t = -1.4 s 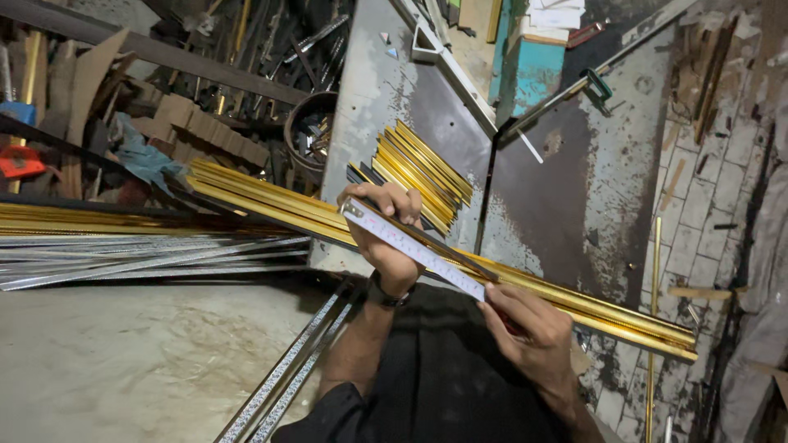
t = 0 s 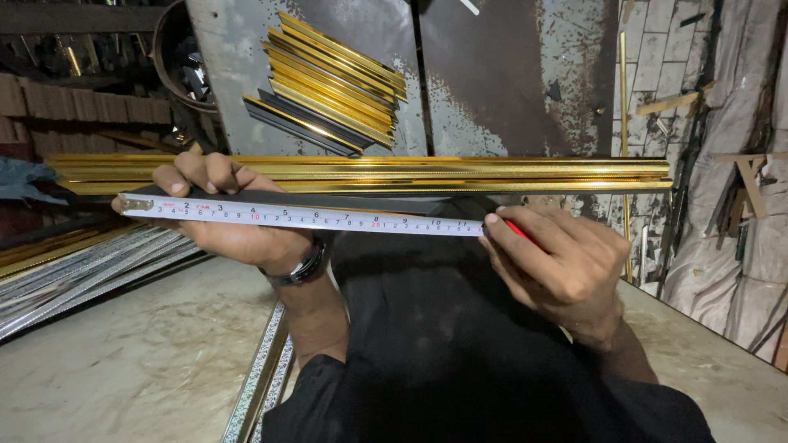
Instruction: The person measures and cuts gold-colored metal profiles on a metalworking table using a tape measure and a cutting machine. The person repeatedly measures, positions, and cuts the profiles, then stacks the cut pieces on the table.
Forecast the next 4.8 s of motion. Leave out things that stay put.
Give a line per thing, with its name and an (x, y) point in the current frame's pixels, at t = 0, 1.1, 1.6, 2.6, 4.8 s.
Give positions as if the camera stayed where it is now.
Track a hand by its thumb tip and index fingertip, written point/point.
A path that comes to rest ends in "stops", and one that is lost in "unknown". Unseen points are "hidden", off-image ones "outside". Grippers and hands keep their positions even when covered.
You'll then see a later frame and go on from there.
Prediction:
red tape measure: (520, 234) (521, 98) (496, 27) stops
short gold profile: (320, 202) (282, 27) (371, 17) (400, 19) hidden
left hand: (148, 201)/(165, 192) (383, 64)/(391, 60) (381, 28)/outside (384, 18)/outside unknown
right hand: (481, 231)/(489, 221) (487, 106)/(526, 58) (487, 25)/(501, 7) (492, 21)/(499, 7) (491, 28)/(499, 12)

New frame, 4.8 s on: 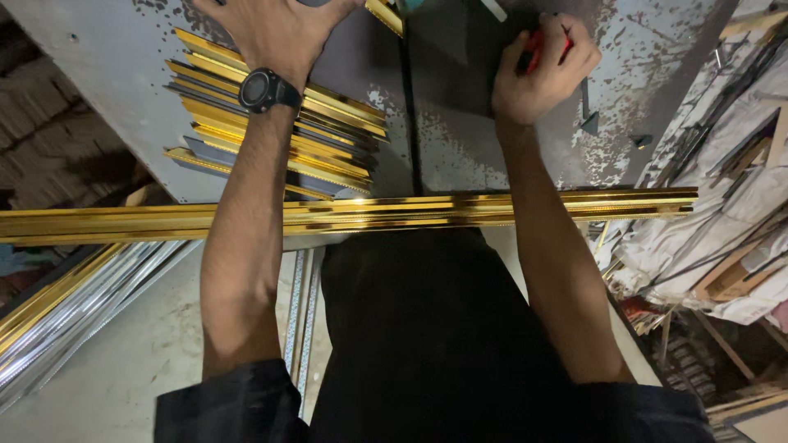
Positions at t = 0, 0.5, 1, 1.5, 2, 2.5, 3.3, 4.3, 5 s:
red tape measure: (537, 49) (533, 57) (535, 52) (528, 52) (534, 29) (465, 227) (450, 354) outside outside
short gold profile: hidden hidden hidden outside outside (330, 237) outside outside outside
right hand: (526, 36)/(544, 20) (524, 38)/(543, 22) (521, 36)/(541, 21) (517, 32)/(538, 12) (525, 15)/outside (450, 220)/(463, 174) (420, 337)/(422, 322) outside outside

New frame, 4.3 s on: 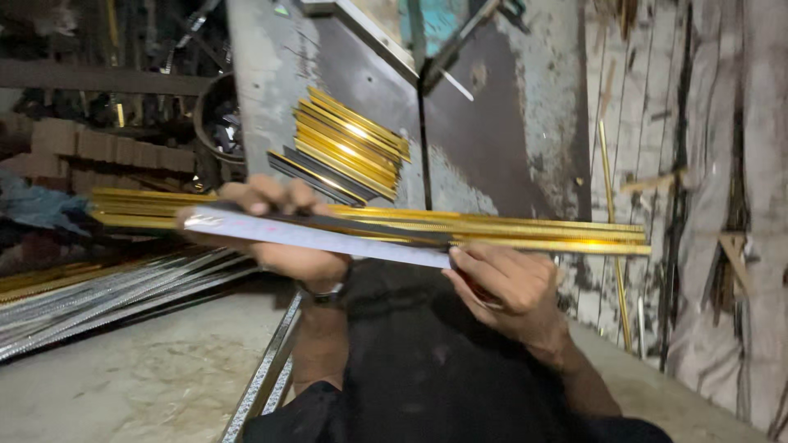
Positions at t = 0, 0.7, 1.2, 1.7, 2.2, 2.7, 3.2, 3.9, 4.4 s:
red tape measure: (478, 273) (492, 267) (496, 260) (504, 150) (495, 124) (497, 126) (499, 121) (494, 126) (510, 122)
short gold profile: (332, 224) (329, 238) (344, 231) (358, 98) (392, 90) (398, 95) (399, 84) (383, 66) (370, 48)
left hand: (221, 221)/(206, 200) (219, 216)/(239, 226) (242, 211)/(252, 212) (406, 140)/(415, 139) (395, 96)/(365, 69) (393, 90)/(359, 68) (400, 84)/(367, 59) (404, 85)/(358, 46) (402, 84)/(356, 47)
right hand: (451, 268)/(458, 252) (462, 270)/(471, 257) (471, 267)/(480, 253) (482, 157)/(507, 128) (489, 124)/(498, 108) (492, 124)/(499, 108) (494, 119)/(501, 104) (488, 123)/(498, 110) (392, 55)/(371, 30)

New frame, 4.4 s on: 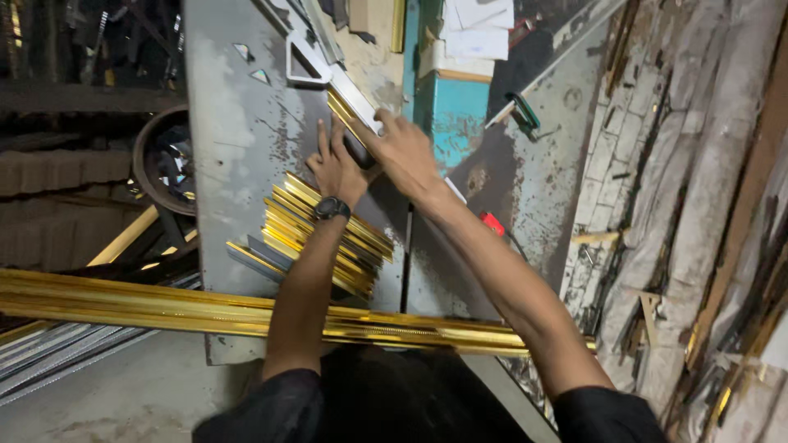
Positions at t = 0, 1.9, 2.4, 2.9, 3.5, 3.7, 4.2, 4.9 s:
short gold profile: (357, 133) (365, 129) (375, 136) (378, 144) (383, 161) (384, 159) (380, 156) (380, 217)
white triangular fence stop: (305, 62) hidden hidden hidden (335, 84) stops
right hand: (385, 156)/(364, 130) (383, 148)/(356, 116) (380, 151)/(360, 119) (376, 144)/(356, 112) (363, 154)/(346, 108) (366, 153)/(349, 107) (363, 152)/(358, 116) (483, 233)/(486, 230)

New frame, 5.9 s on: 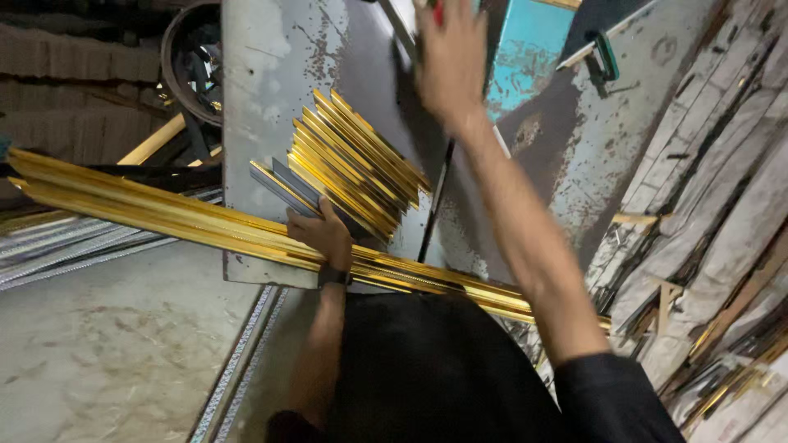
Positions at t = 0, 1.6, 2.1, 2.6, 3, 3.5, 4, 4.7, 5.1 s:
red tape measure: (436, 12) outside stops
long gold profile: hidden hidden hidden hidden hidden (481, 255) (514, 231) (560, 281) (542, 260)
short gold profile: hidden hidden hidden hidden hidden hidden hidden (389, 71) (389, 105)
right hand: (428, 58)/(424, 14) (496, 265)/(493, 266) (566, 261)/(576, 262) (532, 277)/(543, 266) (476, 267)/(481, 258) (515, 294)/(508, 270) (538, 274)/(536, 254) (548, 273)/(551, 257) (515, 244)/(518, 224)

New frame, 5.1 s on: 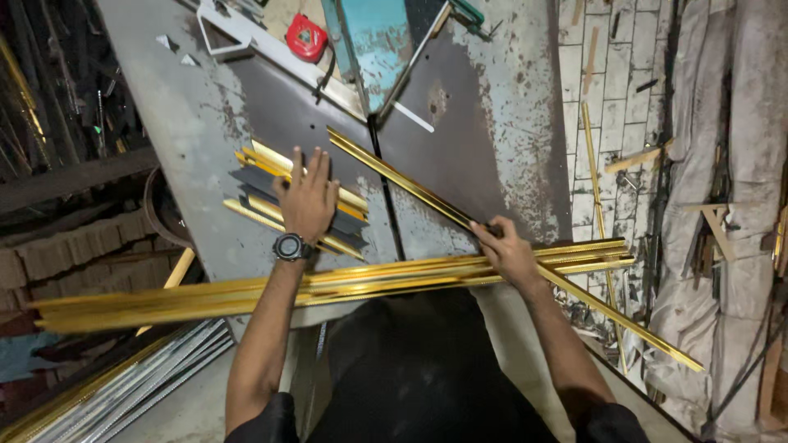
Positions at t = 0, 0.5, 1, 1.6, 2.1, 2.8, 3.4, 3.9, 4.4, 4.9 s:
long gold profile: (511, 249) (446, 215) (491, 233) (401, 174) (431, 199) (430, 182) (351, 138) (317, 106) (289, 164) (316, 196)
short gold profile: (308, 175) (322, 207) hidden hidden hidden hidden hidden hidden hidden hidden
short gold profile: hidden hidden (315, 162) (309, 179) hidden hidden hidden hidden hidden hidden
short gold profile: hidden hidden hidden hidden hidden (314, 120) (303, 156) (303, 156) hidden hidden
left hand: (336, 181)/(323, 152) (336, 158)/(326, 129) (333, 183)/(320, 156) (328, 147)/(319, 114) (340, 183)/(324, 154) (336, 161)/(330, 133) (345, 147)/(311, 123) (345, 115)/(294, 85) (306, 180)/(289, 158) (262, 330)/(257, 318)
right hand: (481, 243)/(473, 224) (485, 245)/(476, 217) (509, 252)/(507, 235) (494, 239)/(495, 213) (478, 234)/(477, 221) (470, 212)/(475, 203) (400, 168)/(409, 165) (482, 191)/(485, 190) (418, 193)/(426, 184) (420, 311)/(422, 301)

